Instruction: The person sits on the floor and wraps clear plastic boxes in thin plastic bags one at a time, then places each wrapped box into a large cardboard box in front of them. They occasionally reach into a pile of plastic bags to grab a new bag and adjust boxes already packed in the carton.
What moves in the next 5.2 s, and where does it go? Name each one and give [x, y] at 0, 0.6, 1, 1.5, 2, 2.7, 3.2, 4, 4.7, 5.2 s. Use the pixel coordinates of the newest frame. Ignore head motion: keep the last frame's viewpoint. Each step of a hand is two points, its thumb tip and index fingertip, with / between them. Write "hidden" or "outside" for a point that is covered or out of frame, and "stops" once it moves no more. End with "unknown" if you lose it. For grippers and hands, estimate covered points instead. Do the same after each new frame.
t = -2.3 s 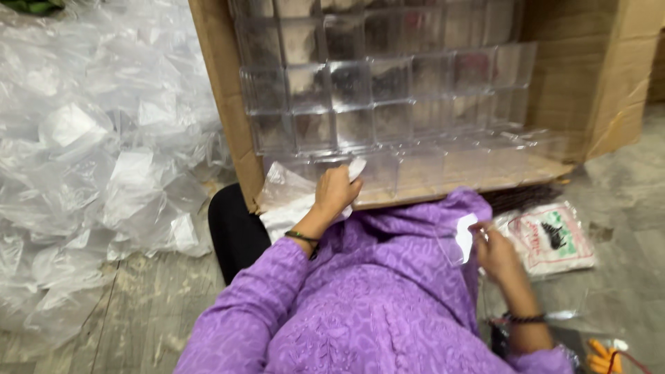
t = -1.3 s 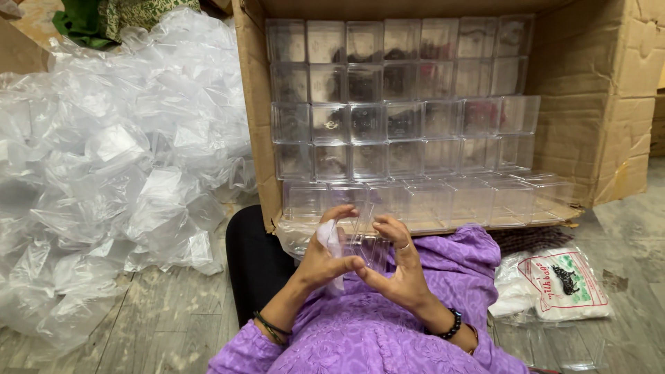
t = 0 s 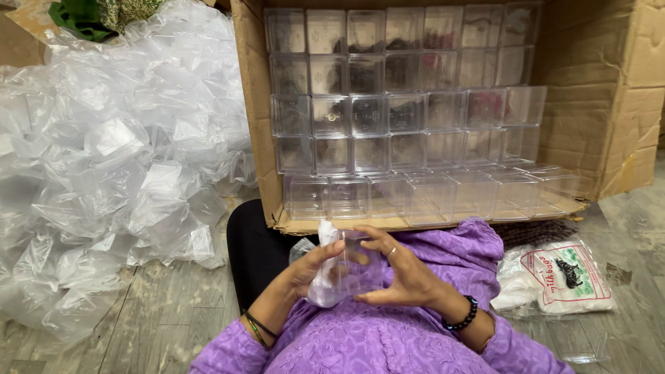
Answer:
bunch of thin plastic bags: [325, 268] [322, 262] [309, 247] [324, 236] [333, 241] [335, 256] [321, 232] [306, 230] [217, 210] [280, 225]
clear plastic box: [353, 265] [356, 239] [348, 200] [350, 198] [350, 198] [350, 198] [350, 198] [342, 256] [174, 139] [173, 114]
thin plastic bag: hidden hidden hidden hidden [355, 244] [346, 258] [344, 216] [345, 244] [175, 144] [173, 116]
left hand: [339, 242]/[355, 233] [350, 259]/[336, 212] [302, 205]/[322, 208] [321, 204]/[337, 199] [348, 220]/[349, 218] [344, 227]/[348, 237] [325, 206]/[323, 198] [328, 224]/[340, 220] [166, 139]/[188, 159] [264, 181]/[275, 184]
right hand: [362, 299]/[362, 246] [356, 267]/[362, 224] [349, 230]/[340, 200] [354, 222]/[353, 195] [373, 220]/[369, 213] [368, 222]/[363, 231] [381, 199]/[383, 194] [375, 207]/[370, 207] [353, 241]/[354, 245] [347, 220]/[346, 218]

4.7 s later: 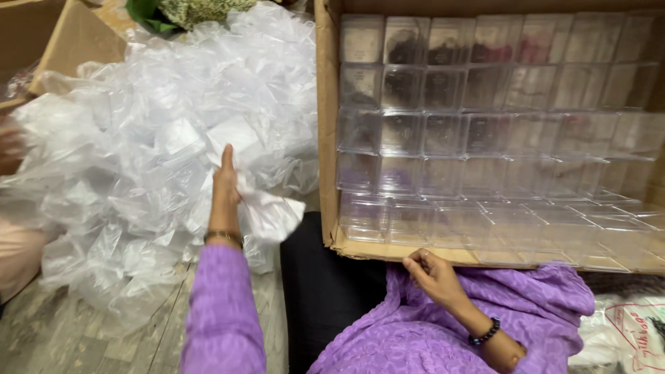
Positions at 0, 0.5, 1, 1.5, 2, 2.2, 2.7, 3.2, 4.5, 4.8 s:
bunch of thin plastic bags: [268, 213] [339, 248] [415, 280] [421, 293] [427, 289] [391, 311] [430, 266] [427, 269] hidden [421, 239]
clear plastic box: [235, 141] [242, 123] [242, 123] hidden hidden hidden hidden hidden hidden hidden
thin plastic bag: [235, 145] [241, 125] [241, 125] hidden hidden hidden hidden hidden hidden hidden
clear plastic box: hidden hidden [463, 230] [463, 230] [463, 230] [463, 230] [463, 230] [487, 279] hidden hidden
thin plastic bag: hidden hidden [429, 286] [431, 297] [438, 292] [449, 298] [472, 249] [463, 268] hidden hidden
left hand: [227, 141]/[244, 160] [328, 201]/[337, 202] [428, 263]/[419, 265] [436, 268]/[436, 278] [440, 256]/[439, 271] [422, 266]/[431, 273] [457, 213]/[456, 209] [437, 248]/[440, 247] [267, 171]/[258, 162] [505, 250]/[492, 229]
right hand: [405, 262]/[405, 266] [406, 245]/[405, 242] [449, 268]/[445, 266] [456, 266]/[455, 273] [470, 262]/[467, 269] [495, 266]/[493, 266] [518, 230]/[519, 222] [489, 268]/[485, 268] [663, 262]/outside [658, 238]/outside

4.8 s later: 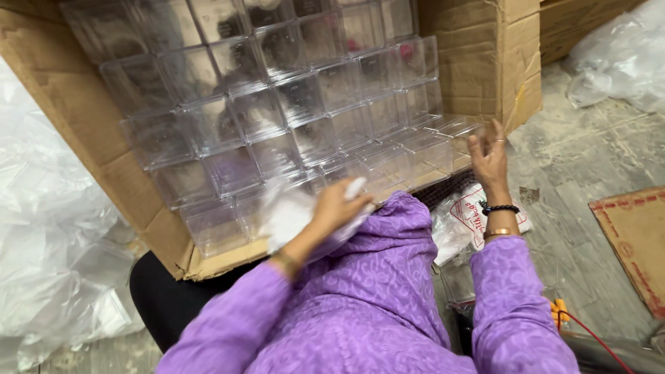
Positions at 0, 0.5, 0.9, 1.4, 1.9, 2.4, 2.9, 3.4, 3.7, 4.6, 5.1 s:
bunch of thin plastic bags: [296, 216] [211, 279] [232, 276] [253, 287] [261, 310] [259, 257] [261, 265] [244, 314] [106, 270] [242, 284] [274, 283]
clear plastic box: hidden hidden hidden [261, 227] [261, 227] [261, 227] [288, 263] [181, 263] outside hidden hidden
thin plastic bag: hidden hidden hidden [278, 273] [289, 286] [278, 225] [291, 250] [220, 231] outside hidden hidden
thin plastic bag: hidden hidden hidden hidden hidden hidden hidden hidden hidden [266, 269] [294, 270]
left hand: [366, 195]/[353, 180] [281, 223]/[263, 215] [245, 227]/[250, 212] [268, 237]/[266, 241] [261, 257]/[274, 264] [258, 201]/[260, 198] [271, 237]/[270, 231] [190, 251]/[224, 241] outside/[11, 218] [251, 237]/[250, 228] [273, 237]/[283, 243]
right hand: [468, 137]/[495, 119] [365, 181]/[391, 147] [342, 209]/[354, 178] [295, 230]/[292, 230] [304, 238]/[305, 245] [309, 199]/[304, 183] [317, 228]/[319, 230] [264, 254]/[268, 250] [297, 242]/[302, 239] [275, 233]/[269, 229] [311, 225]/[308, 238]

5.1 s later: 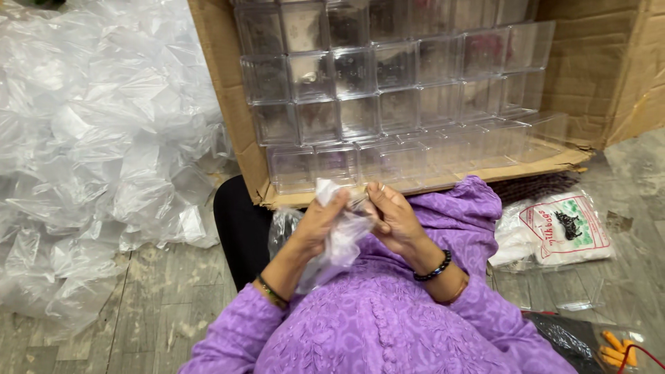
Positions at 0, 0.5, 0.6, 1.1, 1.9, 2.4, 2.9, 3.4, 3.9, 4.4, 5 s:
bunch of thin plastic bags: [330, 234] [351, 206] [354, 209] [346, 225] [326, 247] [233, 224] [199, 148] [304, 198] [339, 214] [358, 210] [364, 194]
clear plastic box: [380, 166] [380, 166] [380, 166] [387, 208] [362, 208] [179, 142] hidden hidden hidden hidden hidden
thin plastic bag: [351, 226] [385, 183] [387, 186] [383, 216] [361, 215] [188, 143] hidden hidden hidden hidden hidden
clear plastic box: hidden hidden hidden hidden hidden hidden hidden hidden [381, 162] [381, 162] [420, 194]
thin plastic bag: hidden hidden hidden hidden hidden hidden hidden [327, 194] [357, 206] [404, 205] [409, 201]
left hand: [339, 192]/[345, 200] [369, 157]/[365, 156] [373, 154]/[370, 153] [366, 192]/[368, 197] [351, 202]/[366, 208] [170, 155]/[202, 156] [158, 100]/[178, 99] [312, 170]/[311, 164] [349, 173]/[352, 184] [385, 171]/[387, 171] [392, 180]/[397, 183]
right hand: [378, 189]/[372, 200] [422, 159]/[424, 150] [423, 157]/[424, 149] [415, 188]/[413, 192] [391, 186]/[390, 185] [329, 216]/[334, 213] [352, 189]/[356, 188] [353, 164]/[348, 157] [380, 173]/[376, 179] [449, 182]/[453, 174] [446, 181]/[445, 188]

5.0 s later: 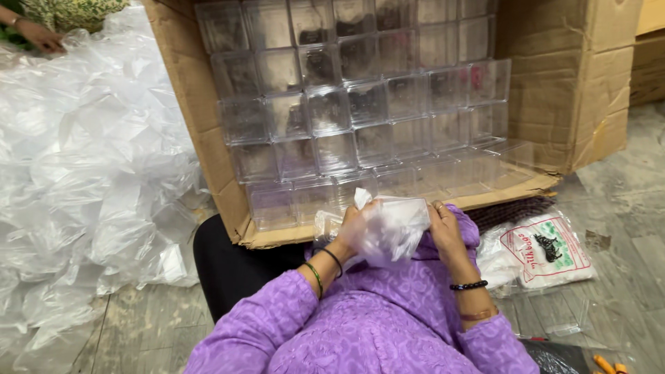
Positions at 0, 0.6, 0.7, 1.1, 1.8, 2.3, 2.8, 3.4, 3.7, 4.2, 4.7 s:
bunch of thin plastic bags: [348, 223] [298, 290] [255, 275] [114, 188] [183, 206] [181, 190] [180, 188] [204, 271] [194, 296] [254, 256] [275, 262]
clear plastic box: [400, 223] [309, 219] [222, 191] [47, 132] hidden hidden hidden hidden hidden hidden hidden
thin plastic bag: [393, 229] [315, 217] [227, 189] [48, 132] hidden hidden hidden hidden hidden hidden hidden
row of clear plastic boxes: [368, 103] [368, 103] [368, 103] [368, 103] [363, 114] [358, 119] [365, 116] [386, 197] [386, 201] [412, 184] [412, 184]
left hand: [375, 209]/[381, 211] [284, 250]/[294, 231] [211, 222]/[225, 207] [50, 121]/[79, 142] [257, 138]/[217, 136] [254, 138]/[214, 143] [251, 132]/[206, 131] [272, 218]/[226, 217] [282, 229]/[237, 232] [271, 209]/[287, 201] [302, 230]/[303, 229]
right hand: [428, 208]/[427, 215] [318, 223]/[321, 222] [315, 229]/[319, 228] [378, 214]/[382, 216] [480, 97]/[529, 71] [453, 105]/[488, 64] [472, 97]/[507, 54] [497, 187]/[531, 147] [498, 194]/[536, 145] [410, 207]/[410, 193] [337, 230]/[334, 219]

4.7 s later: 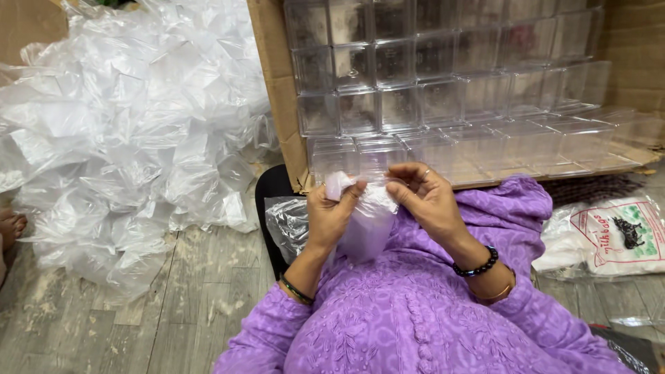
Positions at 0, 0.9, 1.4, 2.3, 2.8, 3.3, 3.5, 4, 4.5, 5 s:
bunch of thin plastic bags: [332, 213] [338, 228] [332, 230] [305, 266] [294, 306] [264, 291] [211, 281] [294, 219] [326, 218] [343, 224]
clear plastic box: [381, 161] [381, 161] [381, 161] [318, 212] [324, 274] [213, 253] [204, 238] stops
thin plastic bag: [371, 218] [365, 230] [371, 237] [313, 226] [320, 272] [212, 256] [205, 238] [198, 241] stops
thin plastic bag: hidden hidden hidden hidden hidden hidden hidden [314, 215] [343, 212] [358, 218]
left hand: [361, 184]/[361, 185] [356, 200]/[363, 202] [352, 202]/[362, 205] [291, 203]/[294, 204] [294, 261]/[306, 263] [210, 250]/[223, 253] [220, 226]/[213, 234] [299, 194]/[299, 189] [331, 186]/[332, 190] [350, 189]/[354, 194]
right hand: [397, 188]/[394, 177] [382, 191]/[381, 200] [387, 191]/[387, 198] [347, 197]/[349, 199] [297, 224]/[302, 219] [320, 229]/[318, 216] [327, 224]/[324, 211] [323, 193]/[319, 191] [354, 184]/[354, 190] [367, 182]/[366, 189]

